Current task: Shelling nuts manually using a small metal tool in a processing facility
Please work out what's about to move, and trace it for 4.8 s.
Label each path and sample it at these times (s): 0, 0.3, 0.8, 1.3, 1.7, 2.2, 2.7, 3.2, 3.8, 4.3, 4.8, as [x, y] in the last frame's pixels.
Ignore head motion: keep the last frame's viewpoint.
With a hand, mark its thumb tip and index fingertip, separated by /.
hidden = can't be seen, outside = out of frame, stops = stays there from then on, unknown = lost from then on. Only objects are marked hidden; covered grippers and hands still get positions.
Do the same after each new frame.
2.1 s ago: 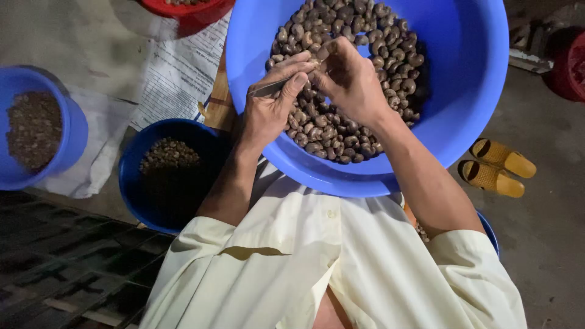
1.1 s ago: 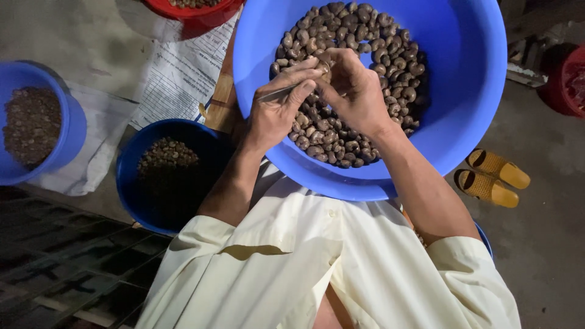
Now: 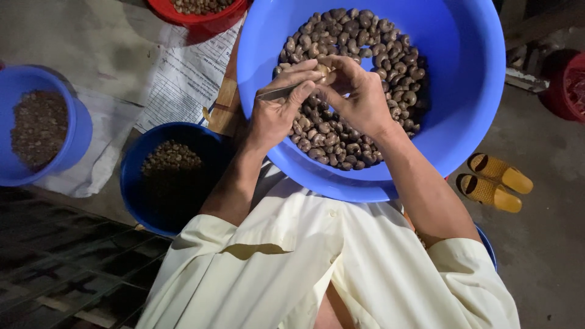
right hand: [316, 88]/[322, 62] [313, 89]/[318, 63] [312, 91]/[319, 64] [318, 82]/[310, 67] [325, 77]/[311, 59] [329, 74]/[314, 52] [321, 84]/[313, 53] [317, 86]/[314, 54] [319, 87]/[323, 56] [319, 84]/[320, 58] [322, 85]/[323, 63]

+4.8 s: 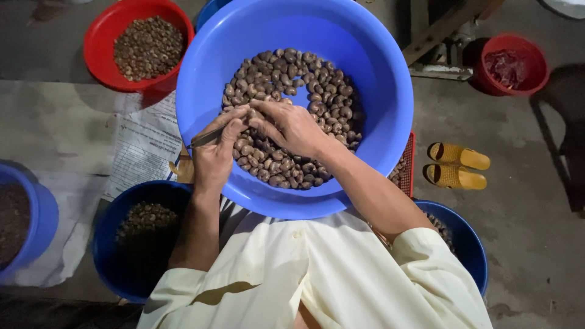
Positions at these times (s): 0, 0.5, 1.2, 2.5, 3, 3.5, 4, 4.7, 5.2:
small metal shelling knife: [211, 136] [209, 136] [212, 138] [225, 136] [227, 135] [226, 138] [231, 138] [217, 137] [213, 138]
left hand: [234, 118]/[243, 110] [234, 119]/[243, 110] [240, 123]/[250, 117] [252, 126]/[260, 121] [251, 127]/[260, 121] [252, 128]/[261, 123] [255, 128]/[266, 124] [241, 122]/[249, 115] [239, 124]/[249, 115]
right hand: [252, 121]/[249, 103] [254, 121]/[249, 101] [257, 124]/[253, 106] [422, 216]/[425, 221] [412, 118]/[411, 104] [305, 159]/[305, 146] [301, 159]/[301, 146] [259, 123]/[259, 111] [256, 130]/[259, 115]

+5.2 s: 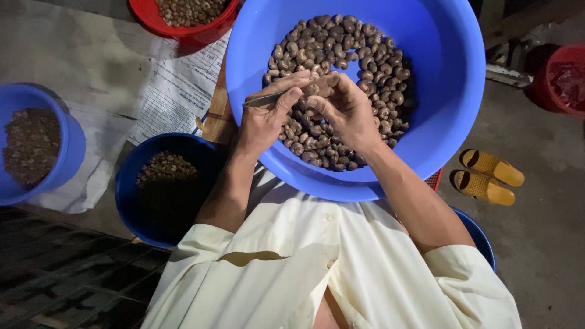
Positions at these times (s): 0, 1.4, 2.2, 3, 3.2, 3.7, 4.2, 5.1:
right hand: [310, 99]/[315, 84] [314, 99]/[317, 80] [313, 98]/[320, 80] [316, 96]/[312, 90] [314, 98]/[308, 88] [307, 104]/[312, 77] [308, 103]/[316, 79] [310, 103]/[327, 90]

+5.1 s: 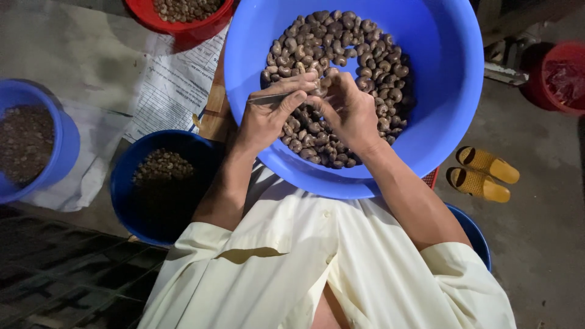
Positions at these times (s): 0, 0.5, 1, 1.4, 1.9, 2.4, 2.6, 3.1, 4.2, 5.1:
small metal shelling knife: [271, 99] [276, 100] [273, 97] [280, 99] [284, 101] [283, 103] [281, 105] [277, 103] [282, 112] [275, 108]
brown cashew nut: [321, 88] [322, 86] [423, 110] hidden hidden hidden hidden hidden hidden hidden
left hand: [307, 91]/[315, 85] [306, 97]/[316, 89] [302, 91]/[313, 83] [306, 95]/[317, 91] [309, 99]/[317, 93] [308, 102]/[316, 93] [307, 103]/[316, 95] [304, 100]/[314, 91] [314, 107]/[322, 101] [306, 103]/[317, 97]
right hand: [310, 99]/[328, 85] [315, 98]/[329, 88] [412, 105]/[427, 101] [450, 190]/[434, 205] [480, 176]/[483, 176] [359, 125]/[365, 108] [353, 124]/[345, 99] [321, 108]/[319, 83] [319, 111]/[324, 93] [317, 113]/[324, 94]

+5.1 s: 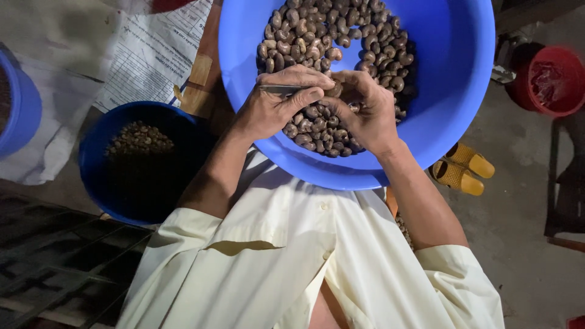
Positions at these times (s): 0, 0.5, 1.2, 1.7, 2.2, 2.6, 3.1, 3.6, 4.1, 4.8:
brown cashew nut: [335, 89] [337, 88] [336, 86] [342, 82] [345, 80] [344, 80] [341, 84] stops
right hand: [325, 97]/[336, 77] [324, 97]/[341, 78] [329, 93]/[340, 69] [329, 97]/[342, 69] [337, 94]/[346, 66] [339, 94]/[344, 64] [332, 96]/[340, 65] [334, 95]/[336, 68] [337, 93]/[336, 69] [332, 97]/[333, 75]

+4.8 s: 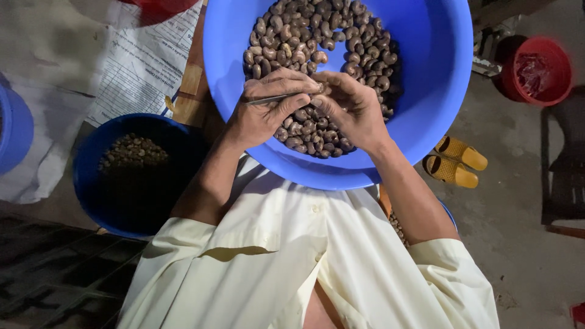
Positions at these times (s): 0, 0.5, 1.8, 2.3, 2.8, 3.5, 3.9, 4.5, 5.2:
small metal shelling knife: [271, 99] [270, 100] [279, 93] [275, 96] [258, 84] [258, 89] [251, 84] [254, 84] [257, 86]
left hand: [308, 93]/[318, 86] [309, 99]/[316, 91] [317, 91]/[321, 88] [308, 96]/[315, 88] [290, 78]/[296, 71] [296, 80]/[303, 71] [288, 73]/[296, 63] [288, 73]/[296, 64] [290, 77]/[299, 69]
right hand: [316, 99]/[315, 77] [314, 101]/[313, 73] [422, 208]/[425, 210] [481, 116]/[484, 103] [294, 118]/[299, 109] [312, 57]/[308, 60] [309, 61]/[301, 42] [305, 70]/[297, 46] [310, 65]/[300, 46]

